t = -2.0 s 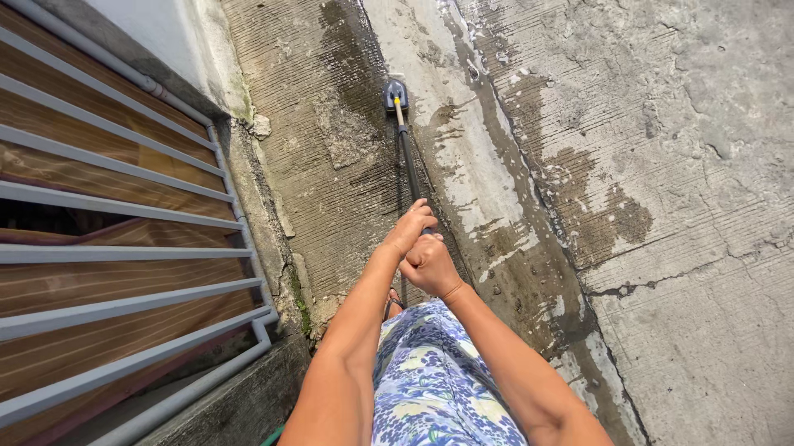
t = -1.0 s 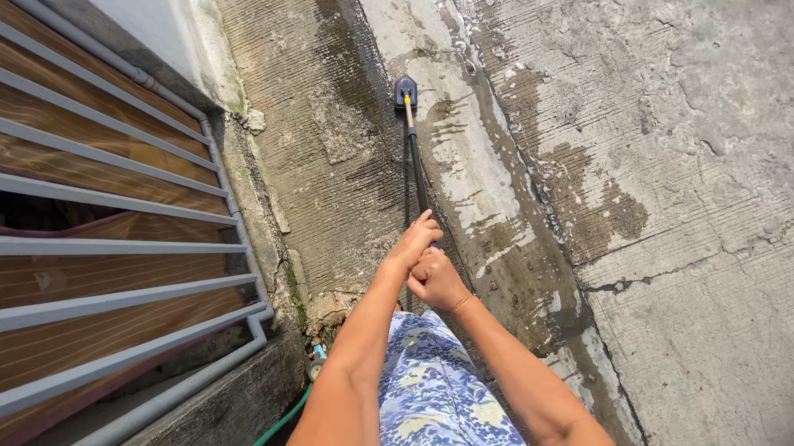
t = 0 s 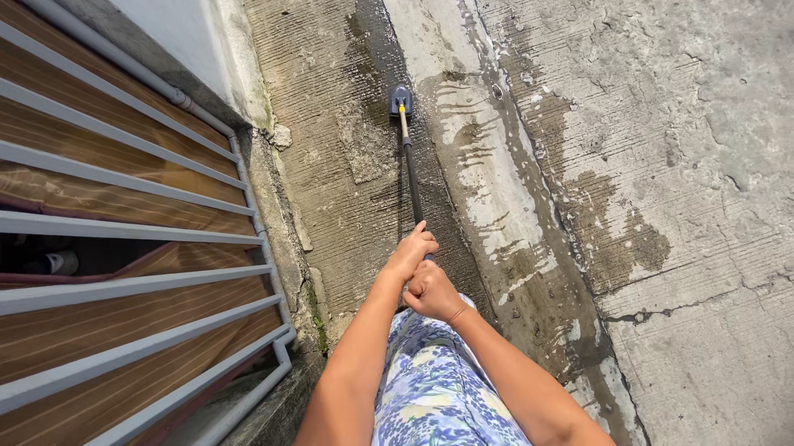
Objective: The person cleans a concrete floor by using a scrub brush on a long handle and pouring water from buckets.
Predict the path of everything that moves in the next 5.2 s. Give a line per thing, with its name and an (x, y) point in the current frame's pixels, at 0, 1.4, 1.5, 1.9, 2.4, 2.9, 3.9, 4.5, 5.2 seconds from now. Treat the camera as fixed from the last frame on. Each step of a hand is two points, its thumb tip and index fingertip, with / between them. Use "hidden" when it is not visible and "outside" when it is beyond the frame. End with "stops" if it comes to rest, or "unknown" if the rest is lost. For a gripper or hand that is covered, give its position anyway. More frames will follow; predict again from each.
long-handled scrub brush with blue head: (409, 159) (376, 77) (379, 53) (375, 36) (354, 15) outside outside outside outside
left hand: (430, 256)/(432, 252) (395, 175)/(385, 172) (393, 151)/(389, 147) (390, 145)/(385, 140) (384, 119)/(375, 116) (323, 96)/(317, 91) (326, 32)/(321, 29) (301, 26)/(295, 27) outside
right hand: (407, 291)/(422, 297) (351, 195)/(368, 200) (352, 168)/(369, 173) (354, 157)/(369, 161) (328, 124)/(344, 131) (260, 96)/(273, 101) (266, 24)/(279, 31) (244, 43)/(257, 43) outside

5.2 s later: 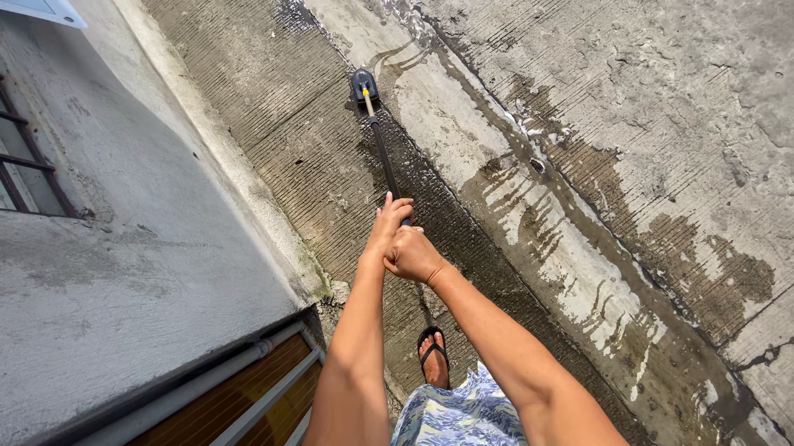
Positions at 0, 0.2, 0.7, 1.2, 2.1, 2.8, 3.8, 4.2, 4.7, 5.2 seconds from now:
long-handled scrub brush with blue head: (378, 139) (402, 189) (407, 172) (454, 249) (477, 305) (457, 282) (366, 159) (370, 119) (476, 164) outside
left hand: (420, 228)/(411, 219) (461, 291)/(441, 285) (448, 255)/(433, 252) (486, 324)/(483, 321) (515, 385)/(522, 384) (488, 383)/(488, 380) (416, 248)/(401, 242) (409, 199)/(398, 193) (496, 243)/(483, 236) outside/(671, 435)
right hand: (384, 258)/(398, 261) (427, 347)/(447, 349) (408, 297)/(428, 302) (469, 397)/(490, 407) outside outside (376, 278)/(391, 283) (373, 228)/(385, 233) (454, 256)/(462, 269) (676, 426)/(670, 444)

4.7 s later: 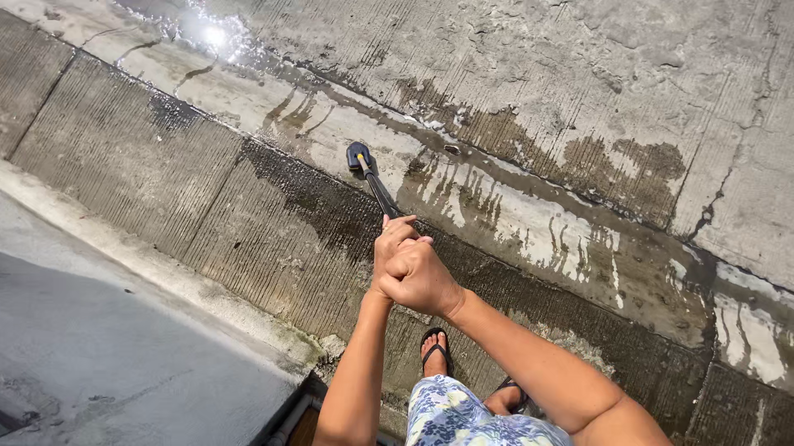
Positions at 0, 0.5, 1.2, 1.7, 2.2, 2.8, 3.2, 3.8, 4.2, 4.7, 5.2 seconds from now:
long-handled scrub brush with blue head: (377, 187) (695, 307) outside outside outside outside outside outside outside outside outside
left hand: (429, 242)/(417, 241) (644, 341)/(626, 335) outside outside outside outside outside outside outside outside outside
right hand: (392, 275)/(404, 283) (611, 332)/(614, 348) outside outside outside outside outside outside outside outside outside

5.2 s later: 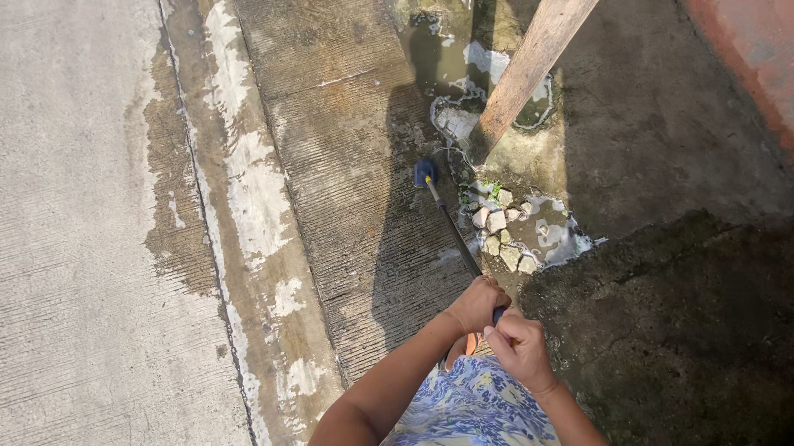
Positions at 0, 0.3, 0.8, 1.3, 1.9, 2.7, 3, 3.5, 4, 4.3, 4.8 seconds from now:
long-handled scrub brush with blue head: (452, 227) (451, 156) (477, 93) (483, 74) (429, 14) outside outside outside outside outside outside
left hand: (499, 319)/(495, 312) (498, 241)/(492, 235) (512, 170)/(509, 167) (512, 159)/(510, 158) (468, 98)/(466, 99) (438, 25)/(430, 33) (424, 8)/(417, 17) (456, 7)/(447, 13) (434, 7)/(429, 11) (464, 1)/(455, 7) (428, 26)/(425, 25)
right hand: (485, 326)/(510, 341) (480, 233)/(496, 248) (501, 154)/(521, 166) (509, 136)/(526, 149) (456, 62)/(471, 73) outside outside outside outside outside outside

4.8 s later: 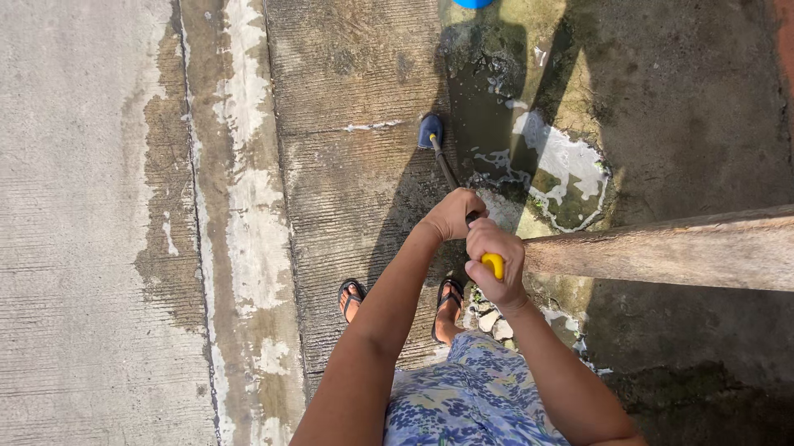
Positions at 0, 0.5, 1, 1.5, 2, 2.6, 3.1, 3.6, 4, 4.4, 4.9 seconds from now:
long-handled scrub brush with blue head: (445, 167) (260, 188) (352, 176) (415, 170) (440, 143) (458, 156) (449, 192) (445, 179) (435, 174) (431, 183) (429, 158)
left hand: (481, 226)/(478, 220) (330, 229)/(320, 231) (412, 240)/(409, 236) (456, 237)/(455, 233) (484, 207)/(487, 204) (497, 230)/(496, 229) (476, 275)/(471, 271) (462, 251)/(457, 248) (446, 251)/(449, 245) (454, 278)/(459, 272) (435, 256)/(432, 250)
right hand: (470, 264)/(483, 264) (292, 284)/(302, 281) (367, 296)/(374, 297) (417, 267)/(429, 269) (468, 222)/(474, 223) (494, 255)/(500, 256) (469, 318)/(474, 319) (443, 285)/(446, 285) (424, 284)/(428, 286) (423, 285)/(428, 286) (410, 276)/(415, 277)

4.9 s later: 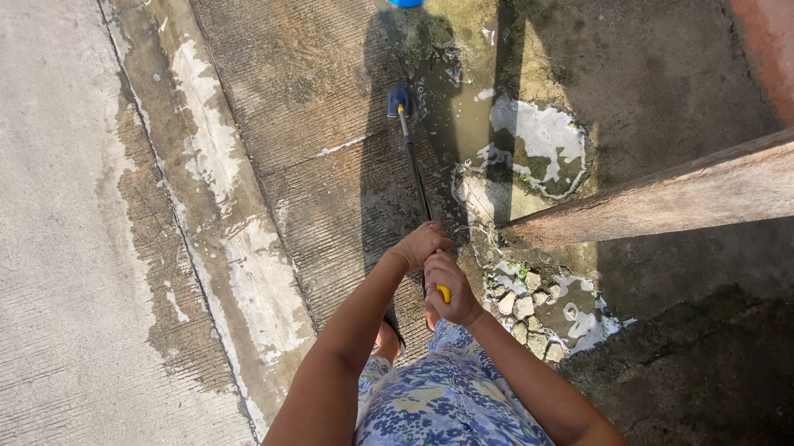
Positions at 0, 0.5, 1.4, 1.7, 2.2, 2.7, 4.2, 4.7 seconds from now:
long-handled scrub brush with blue head: (416, 168) (396, 127) (345, 116) (359, 156) (387, 98) (414, 44) outside outside
left hand: (444, 260)/(440, 254) (432, 202)/(423, 197) (392, 167)/(393, 160) (415, 233)/(421, 217) (428, 175)/(429, 171) (459, 125)/(460, 123) (474, 43)/(471, 43) outside
right hand: (429, 289)/(434, 289) (407, 224)/(415, 227) (368, 196)/(376, 199) (390, 254)/(402, 252) (410, 186)/(419, 189) (457, 121)/(465, 122) (461, 21)/(470, 19) outside

